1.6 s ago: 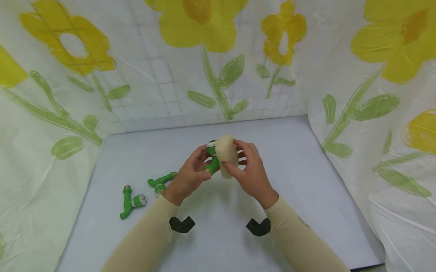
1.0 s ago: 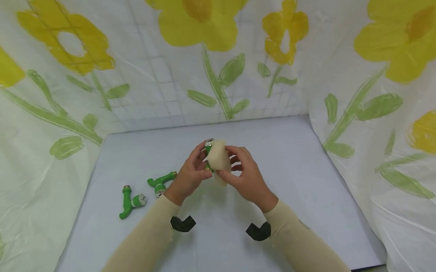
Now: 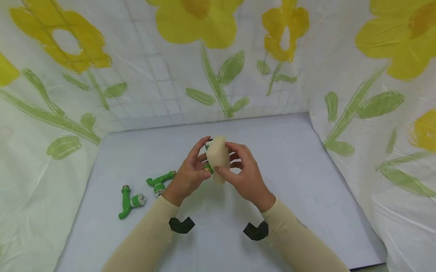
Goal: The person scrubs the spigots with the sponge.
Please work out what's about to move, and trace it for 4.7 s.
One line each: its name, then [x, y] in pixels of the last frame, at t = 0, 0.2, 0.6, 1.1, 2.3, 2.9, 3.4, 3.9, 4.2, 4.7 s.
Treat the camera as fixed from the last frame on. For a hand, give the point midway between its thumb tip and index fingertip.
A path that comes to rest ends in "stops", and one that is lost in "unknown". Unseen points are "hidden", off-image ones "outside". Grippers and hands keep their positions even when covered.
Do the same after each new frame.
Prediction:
green spigot: [208, 161] [208, 160] [209, 157] [210, 158] [209, 141] [212, 163] [213, 160] [210, 168] [209, 161] [209, 159]
left hand: [208, 153] [207, 154] [205, 153] [204, 154] [204, 154] [206, 159] [210, 161] [212, 161] [209, 160] [207, 159]

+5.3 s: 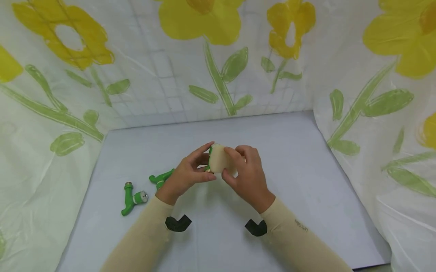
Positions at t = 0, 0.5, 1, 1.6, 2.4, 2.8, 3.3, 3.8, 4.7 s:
green spigot: [210, 160] [211, 172] [210, 166] [211, 169] [208, 147] [207, 151] [209, 154] [210, 159] [207, 154]
left hand: [211, 158] [213, 159] [212, 158] [212, 159] [205, 152] [203, 150] [204, 152] [210, 159] [205, 156]
right hand: [224, 160] [222, 160] [224, 159] [222, 159] [216, 164] [215, 166] [220, 159] [222, 159] [219, 163]

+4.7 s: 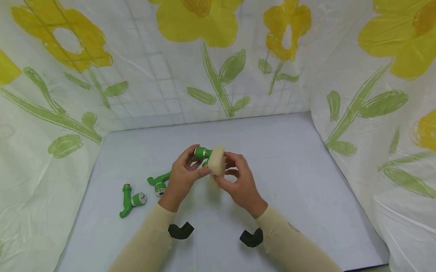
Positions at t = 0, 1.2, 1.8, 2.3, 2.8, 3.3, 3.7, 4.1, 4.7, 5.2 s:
green spigot: [205, 155] [204, 154] [209, 156] [207, 157] [209, 162] [211, 163] [211, 162] [206, 167] [211, 165] [212, 167]
beige sponge: [217, 162] [216, 160] [224, 154] [224, 150] [223, 151] [225, 151] [225, 152] [218, 157] [225, 153] [226, 153]
left hand: [203, 157] [202, 156] [203, 157] [202, 158] [207, 164] [209, 166] [207, 166] [206, 166] [207, 167] [209, 169]
right hand: [217, 164] [217, 161] [222, 158] [224, 153] [222, 155] [222, 155] [222, 155] [217, 158] [221, 155] [222, 154]

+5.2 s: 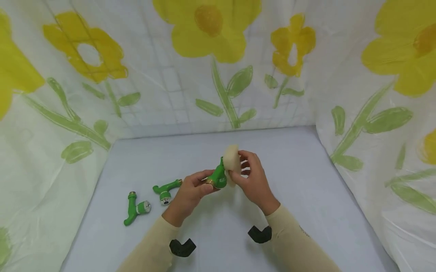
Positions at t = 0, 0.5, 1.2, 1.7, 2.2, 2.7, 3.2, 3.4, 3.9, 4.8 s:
green spigot: [218, 175] [218, 175] [208, 170] [205, 169] [214, 174] [214, 175] [211, 172] [205, 171] [203, 172] [209, 175]
beige sponge: [232, 162] [231, 161] [220, 172] [219, 173] [229, 168] [230, 168] [231, 166] [219, 177] [217, 176] [226, 171]
left hand: [215, 178] [214, 177] [210, 175] [205, 173] [199, 161] [202, 170] stops
right hand: [228, 163] [228, 164] [223, 171] [221, 173] [229, 169] [228, 170] [229, 167] [220, 176] [219, 176] [224, 173]

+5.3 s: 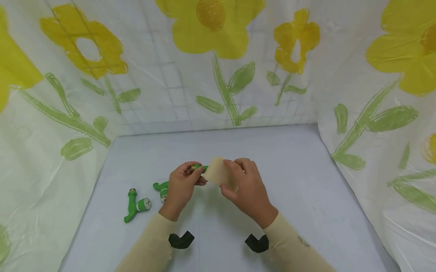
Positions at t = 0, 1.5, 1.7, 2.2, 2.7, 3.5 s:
green spigot: [202, 168] [205, 169] [205, 165] [205, 164] [201, 178] [202, 185]
beige sponge: [218, 172] [222, 173] [218, 180] [231, 169] [248, 166] [261, 172]
left hand: [200, 168] [200, 168] [197, 166] [191, 168] [190, 181] [190, 187]
right hand: [221, 175] [224, 175] [221, 180] [235, 171] [249, 168] [262, 175]

